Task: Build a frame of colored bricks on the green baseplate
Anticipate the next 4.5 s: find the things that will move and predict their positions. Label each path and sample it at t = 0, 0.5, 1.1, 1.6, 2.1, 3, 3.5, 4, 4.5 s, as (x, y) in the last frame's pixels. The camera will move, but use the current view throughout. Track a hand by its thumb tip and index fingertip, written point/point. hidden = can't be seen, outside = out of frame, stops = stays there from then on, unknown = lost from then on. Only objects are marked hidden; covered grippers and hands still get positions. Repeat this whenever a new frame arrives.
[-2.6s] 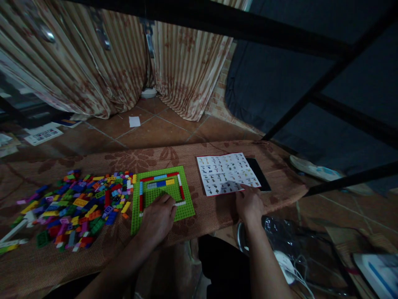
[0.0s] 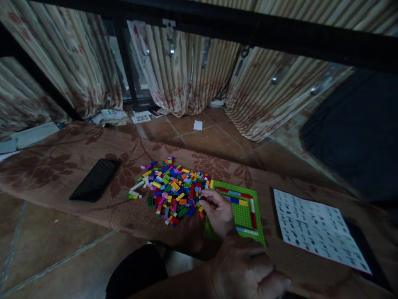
small black brick: hidden hidden hidden (238, 203) (238, 204) (237, 203) (236, 201) (239, 203) (246, 208)
left hand: (288, 286)/(261, 282) (269, 250)/(277, 262) (250, 207)/(242, 205) (245, 206)/(236, 199) (241, 205)/(237, 199) (240, 204)/(238, 200) (241, 207)/(235, 198) (244, 207)/(233, 197) (251, 211)/(241, 202)
right hand: (198, 201)/(197, 193) (224, 200)/(223, 195) (241, 204)/(231, 195) (240, 208)/(236, 199) (243, 209)/(238, 198) (241, 210)/(238, 199) (236, 211)/(233, 200) (238, 212)/(239, 211) (246, 217)/(243, 218)

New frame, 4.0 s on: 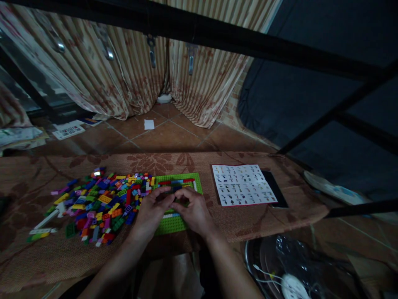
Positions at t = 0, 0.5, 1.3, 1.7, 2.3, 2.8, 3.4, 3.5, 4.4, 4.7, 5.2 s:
white instruction sheet with red border: (243, 184) (243, 184) (243, 184) (243, 184) (243, 184) (243, 176) (246, 166) (252, 175) (262, 176) (265, 176) (234, 233)
small black brick: (173, 194) (178, 195) (179, 203) (178, 203) (176, 201) (177, 202) (176, 201) (176, 202) (179, 201) (174, 198) hidden
left hand: (176, 195)/(171, 190) (180, 198)/(178, 192) (183, 196)/(180, 194) (182, 196)/(180, 194) (180, 195)/(178, 193) (181, 196)/(179, 193) (180, 195)/(178, 193) (180, 196)/(178, 193) (183, 194)/(180, 193) (179, 187)/(179, 195) (210, 206)/(211, 201)
right hand: (172, 203)/(173, 201) (174, 205)/(176, 207) (249, 201)/(245, 192) (234, 194)/(240, 186) (223, 192)/(228, 184) (220, 190)/(227, 182) (263, 182)/(256, 174) (271, 184)/(266, 178) unknown

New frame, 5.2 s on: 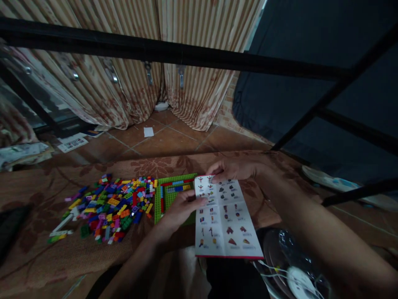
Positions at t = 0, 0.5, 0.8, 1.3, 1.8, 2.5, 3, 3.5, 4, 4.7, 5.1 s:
white instruction sheet with red border: (225, 217) (233, 209) (240, 203) (249, 206) (254, 206) (249, 197) (248, 196) stops
left hand: (207, 199)/(208, 196) (204, 194)/(204, 199) (210, 193)/(209, 199) (215, 189)/(215, 198) (221, 206)/(223, 203) (216, 198)/(217, 199) (216, 198)/(216, 198) (216, 197)/(216, 197) (215, 196)/(214, 195) stops
right hand: (213, 185)/(207, 184) (260, 193)/(256, 188) (261, 184)/(262, 183) (271, 203)/(266, 200) (275, 203)/(270, 200) (277, 195)/(267, 194) (278, 194)/(268, 193) (277, 192)/(271, 191) (276, 193)/(270, 189) stops

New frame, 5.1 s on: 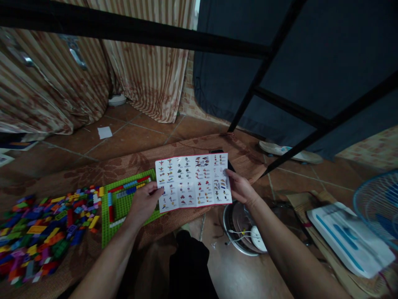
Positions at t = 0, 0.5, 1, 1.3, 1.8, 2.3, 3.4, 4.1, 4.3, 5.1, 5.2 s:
white instruction sheet with red border: (194, 181) (194, 182) (195, 181) (195, 181) (198, 179) (214, 175) (193, 197) (189, 195) stops
left hand: (166, 189)/(166, 187) (166, 189)/(166, 188) (166, 189)/(166, 189) (166, 189)/(166, 189) (163, 189)/(166, 191) (174, 193)/(174, 201) (163, 206)/(168, 202) (153, 198)/(158, 196) (153, 196)/(157, 195) stops
right hand: (224, 172)/(217, 170) (224, 173)/(217, 171) (224, 172)/(217, 171) (224, 173)/(216, 171) (226, 175)/(219, 174) (216, 199)/(215, 196) (236, 204)/(229, 200) (223, 210)/(219, 202) (222, 211)/(217, 203) stops

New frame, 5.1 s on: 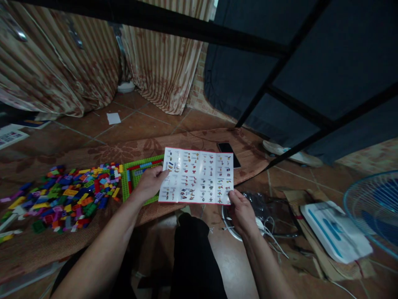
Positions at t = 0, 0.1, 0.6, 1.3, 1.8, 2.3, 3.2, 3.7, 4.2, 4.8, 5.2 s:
white instruction sheet with red border: (198, 176) (198, 176) (198, 175) (198, 176) (198, 175) (202, 172) (203, 164) stops
left hand: (170, 172)/(171, 174) (170, 172)/(171, 174) (170, 172)/(171, 173) (170, 171)/(171, 173) (170, 171)/(171, 173) (162, 162)/(166, 169) (163, 163)/(166, 169) (168, 164)/(169, 170) (169, 164)/(170, 170) (168, 167)/(169, 169) (168, 169)/(170, 170)
right hand: (229, 191)/(224, 188) (229, 191)/(224, 188) (229, 190)/(224, 187) (229, 190)/(224, 187) (228, 189)/(224, 187) (230, 184)/(226, 181) (226, 167)/(225, 168) (231, 173)/(230, 169) (190, 189)/(185, 187) stops

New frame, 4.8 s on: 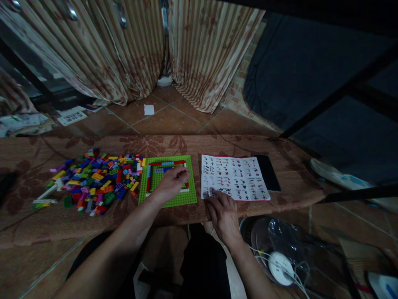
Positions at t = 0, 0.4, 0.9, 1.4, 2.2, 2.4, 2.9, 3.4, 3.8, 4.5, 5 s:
small black brick: hidden hidden hidden hidden (174, 175) (167, 175) (166, 175) (177, 170) (169, 172) (155, 176) (147, 179)
left hand: (191, 173)/(191, 175) (191, 174)/(192, 175) (184, 180)/(191, 175) (191, 179)/(193, 176) (171, 180)/(180, 166) (162, 179)/(170, 162) (164, 180)/(174, 170) (168, 180)/(175, 175) (197, 213)/(194, 216) (183, 220)/(184, 219) (205, 239)/(204, 231)
right hand: (210, 205)/(206, 199) (210, 204)/(206, 199) (210, 201)/(206, 198) (199, 205)/(191, 202) (175, 177)/(174, 173) (166, 176)/(165, 172) (168, 178)/(164, 173) (179, 171)/(178, 168) (185, 166)/(186, 166) (151, 179)/(157, 173) (144, 183)/(149, 177)

